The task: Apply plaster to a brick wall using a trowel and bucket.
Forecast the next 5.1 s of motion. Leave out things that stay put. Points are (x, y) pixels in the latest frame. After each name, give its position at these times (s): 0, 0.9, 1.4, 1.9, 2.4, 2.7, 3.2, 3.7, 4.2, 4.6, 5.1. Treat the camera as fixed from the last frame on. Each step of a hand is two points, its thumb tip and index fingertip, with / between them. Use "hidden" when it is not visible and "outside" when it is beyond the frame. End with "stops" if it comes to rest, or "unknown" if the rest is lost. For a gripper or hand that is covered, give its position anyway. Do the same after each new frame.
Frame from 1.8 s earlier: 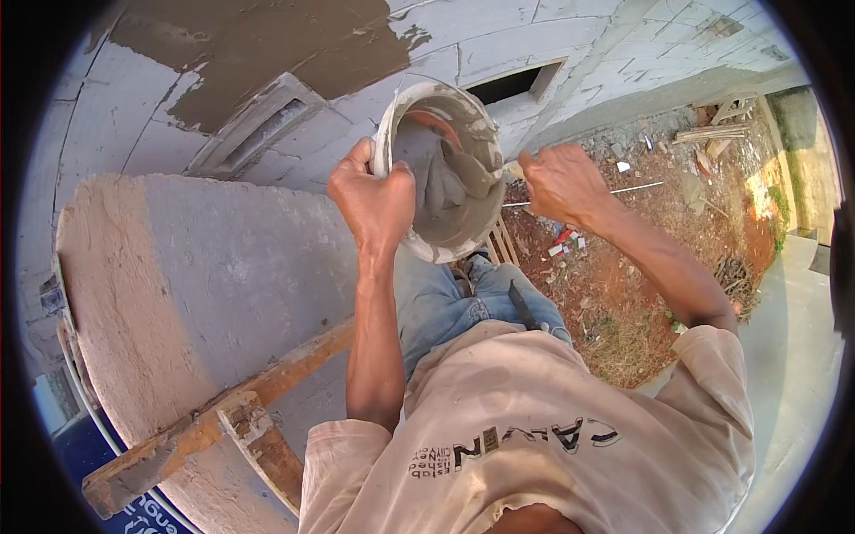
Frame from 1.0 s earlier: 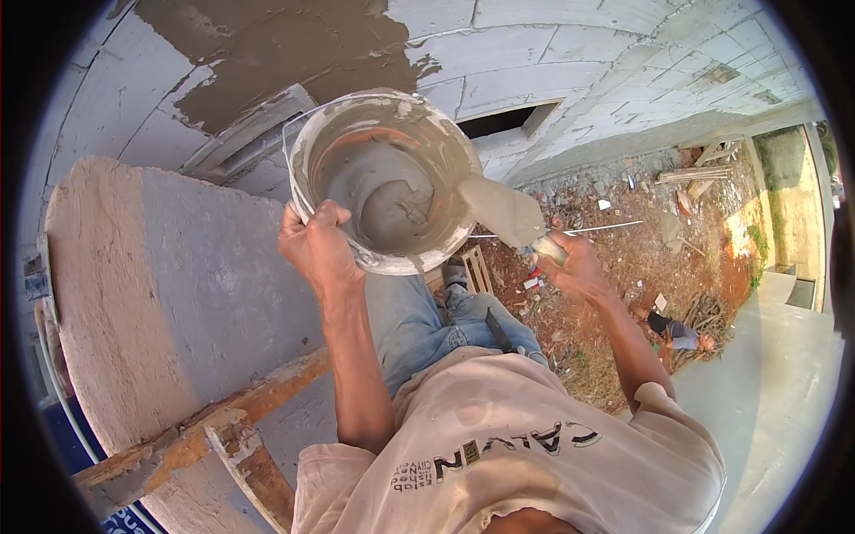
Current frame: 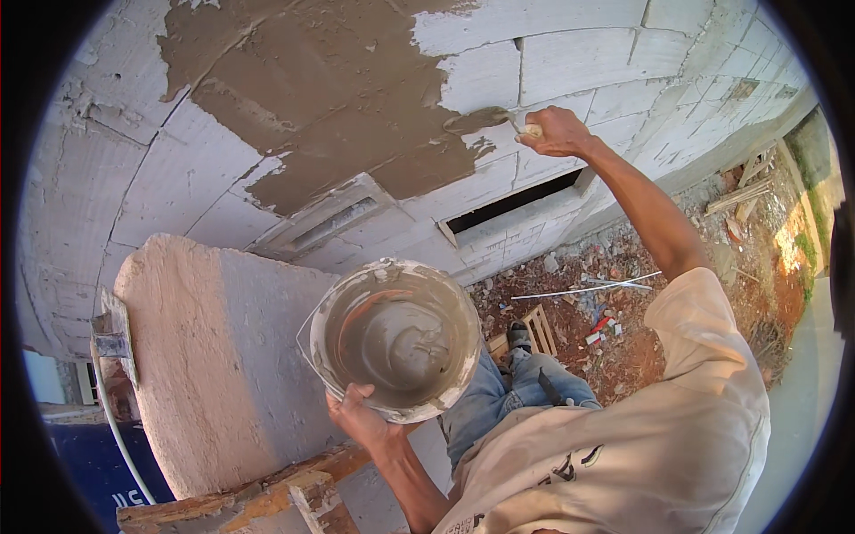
white plaster bucket: (395, 340) (393, 359) (402, 361) (400, 362) (410, 367) (405, 370) (405, 370) (412, 370) (445, 332) (458, 325) (440, 295)
plastering trowel with rounded blade: (492, 120) (464, 70) (471, 126) outside (491, 118) (473, 22) (431, 110) outside (501, 261) (500, 318) (543, 304)
left hand: (366, 382)/(344, 356) (368, 401)/(347, 381) (374, 401)/(354, 384) (373, 400)/(356, 385) (380, 407)/(362, 389) (377, 411)/(360, 395) (378, 408)/(361, 394) (379, 406)/(371, 394) (400, 347)/(401, 347) (434, 322)/(432, 328) (397, 317)/(392, 316)
right hand: (523, 135)/(533, 127) (511, 83)/(520, 70) (506, 133)/(519, 123) (506, 12)/(533, 18) (528, 124)/(536, 112) (529, 41)/(544, 34) (469, 121)/(482, 109) outside/(584, 12) (565, 244)/(565, 227) (542, 314)/(537, 298) (575, 334)/(570, 323)

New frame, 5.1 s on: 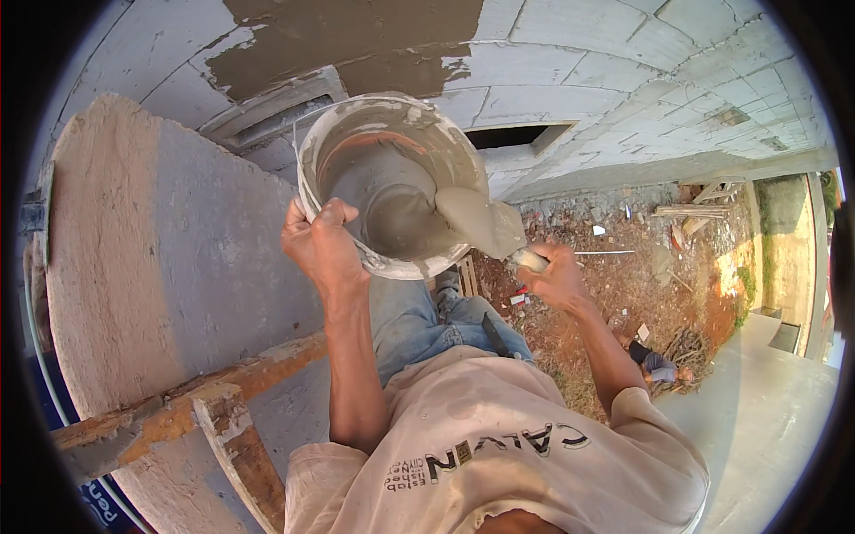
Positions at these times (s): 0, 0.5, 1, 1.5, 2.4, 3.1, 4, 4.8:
white plaster bucket: (393, 186) (406, 176) (399, 172) (389, 208) (370, 214) (369, 214) (376, 213) (377, 215)
plastering trowel with rounded blade: (493, 230) (522, 239) (552, 246) (592, 149) outside hidden hidden outside
left hand: (340, 203)/(336, 200) (355, 188)/(344, 165) (358, 177)/(350, 161) (344, 228)/(335, 202) (332, 238)/(322, 221) (334, 239)/(323, 224) (340, 239)/(330, 224) (340, 236)/(332, 225)
right hand: (522, 267)/(517, 256) (537, 280)/(538, 271) (553, 293)/(555, 288) (590, 187)/(602, 183) outside unknown

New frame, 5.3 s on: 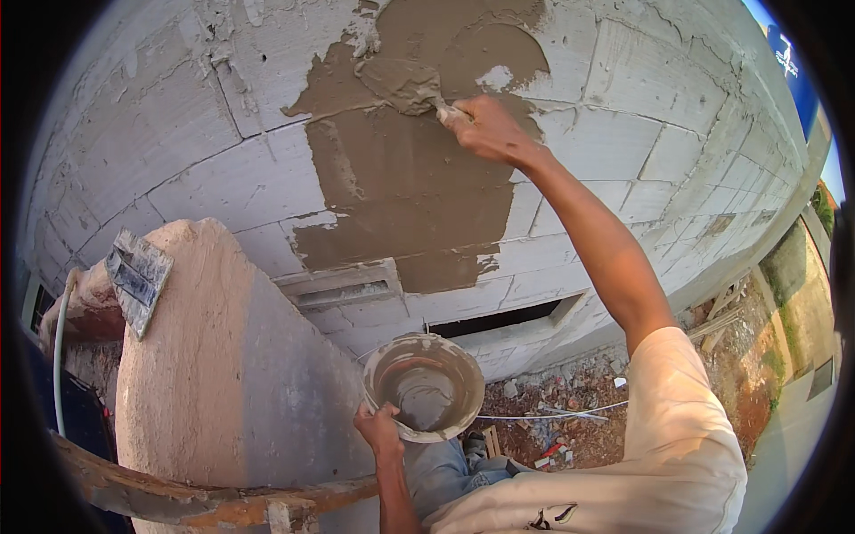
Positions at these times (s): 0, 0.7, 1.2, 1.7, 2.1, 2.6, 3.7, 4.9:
white plaster bucket: (423, 387) (422, 390) (420, 388) (424, 392) (441, 387) (463, 377) (408, 358) (400, 396)
plastering trowel with rounded blade: (414, 89) (378, 74) (503, 45) (499, 201) (512, 334) (484, 372) (519, 359) (334, 215)
left hand: (390, 404)/(385, 396) (388, 404)/(385, 395) (387, 405)/(383, 396) (390, 410)/(387, 402) (406, 389)/(409, 385) (432, 370)/(430, 378) (373, 377)/(362, 360) (378, 416)/(368, 401)
right hand: (447, 108)/(463, 126) (415, 79)/(430, 108) (518, 71)/(530, 85) (515, 220)/(527, 236) (554, 351)/(554, 337) (530, 361)/(528, 350) (528, 393)/(530, 388) (366, 238)/(381, 239)

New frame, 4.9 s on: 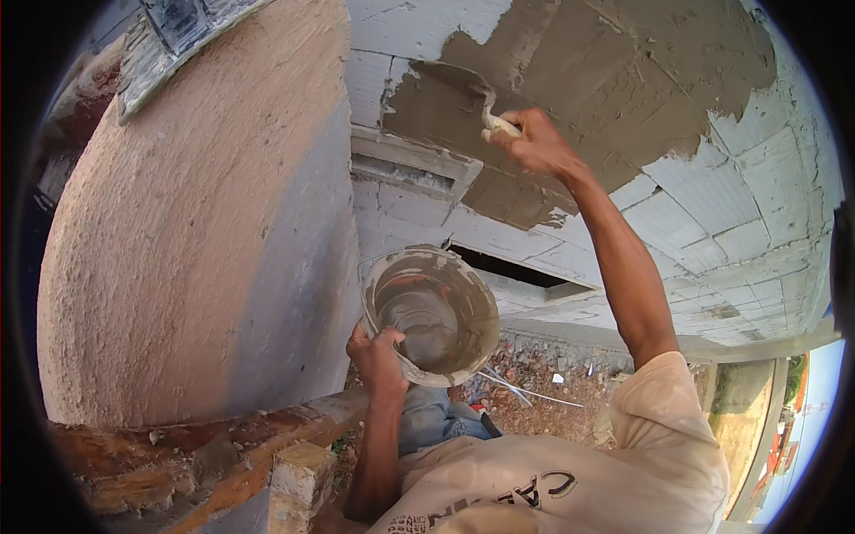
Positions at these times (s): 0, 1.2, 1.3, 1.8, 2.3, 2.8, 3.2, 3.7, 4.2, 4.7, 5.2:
plastering trowel with rounded blade: (465, 85) (492, 108) (500, 94) (478, 144) (430, 58) (429, 130) (460, 8) (441, 80) (472, 47) (477, 148) (466, 146)
right hand: (490, 129)/(501, 140) (520, 132)/(528, 133) (522, 129)/(531, 131) (507, 178)/(511, 174) (476, 93)/(493, 98) (456, 151)/(471, 152) (469, 71)/(487, 90) (458, 136)/(465, 141) (498, 112)/(505, 122) (505, 182)/(513, 181) (500, 170)/(510, 174)

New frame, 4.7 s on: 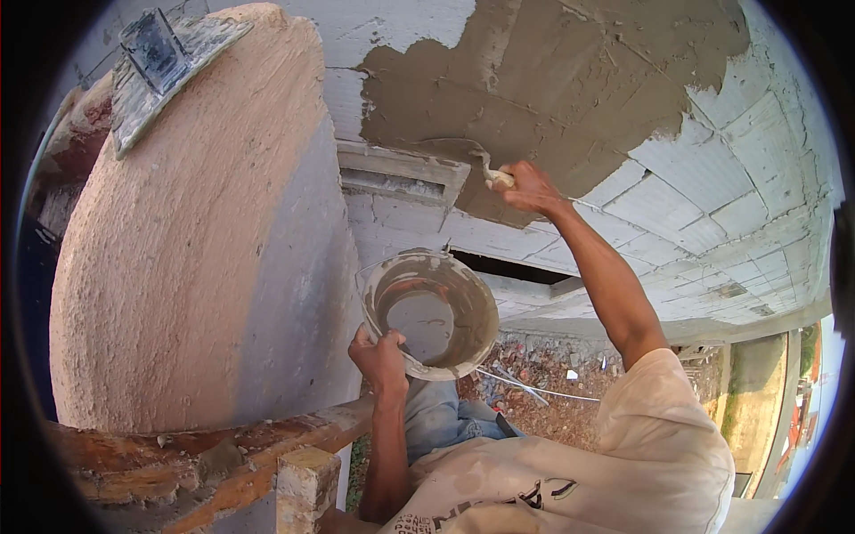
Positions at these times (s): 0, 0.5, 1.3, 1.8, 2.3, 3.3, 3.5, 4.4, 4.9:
white plaster bucket: (430, 315) (437, 314) (433, 317) (421, 313) (421, 309) (513, 382) (513, 388) (508, 367) (515, 364)
plastering trowel with rounded blade: (464, 151) (452, 150) (664, 64) (510, 490) (510, 445) (479, 485) (501, 462) (523, 427) (551, 411)
left hand: (396, 330)/(390, 313) (403, 327)/(398, 311) (396, 333)/(391, 320) (389, 320)/(382, 308) (393, 328)/(379, 316) (489, 383)/(489, 378) (489, 390)/(490, 384) (478, 374)/(477, 373) (482, 370)/(484, 368)
right hand: (495, 182)/(503, 180) (487, 171)/(498, 173) (673, 117)/(663, 136) (507, 485)/(500, 499) (501, 453)/(492, 462) (470, 489)/(457, 497) (490, 471)/(479, 479) (530, 462)/(538, 443) (563, 443)/(544, 448)

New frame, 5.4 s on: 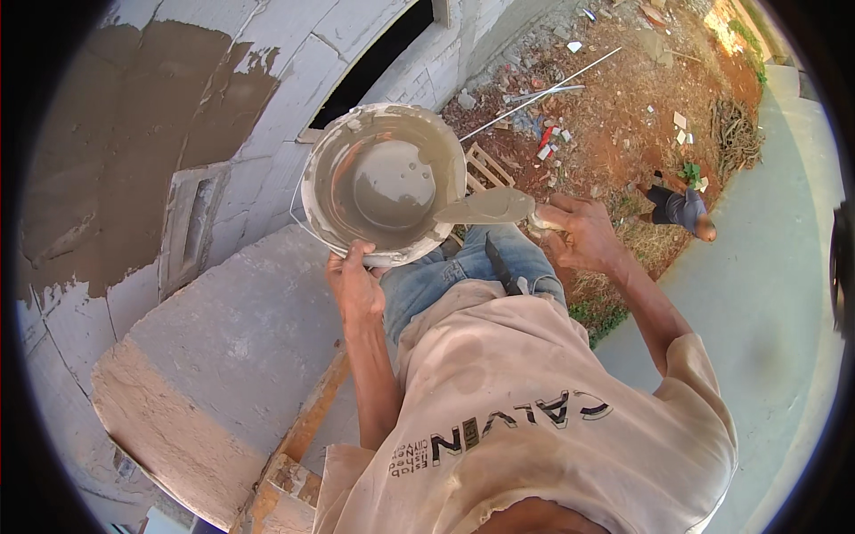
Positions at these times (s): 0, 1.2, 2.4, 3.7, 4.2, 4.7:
white plaster bucket: (383, 184) (413, 178) (309, 220) (329, 230) (340, 226) (330, 241)
plastering trowel with rounded blade: (500, 207) (450, 129) hidden hidden hidden (119, 22)
left hand: (362, 236)/(361, 233) (401, 227)/(386, 215) (323, 276)/(315, 269) (342, 272)/(336, 264) (351, 267)/(344, 261) (343, 281)/(336, 275)
right hand: (550, 231)/(538, 207) (518, 156)/(503, 124) (63, 167)/(47, 168) unknown

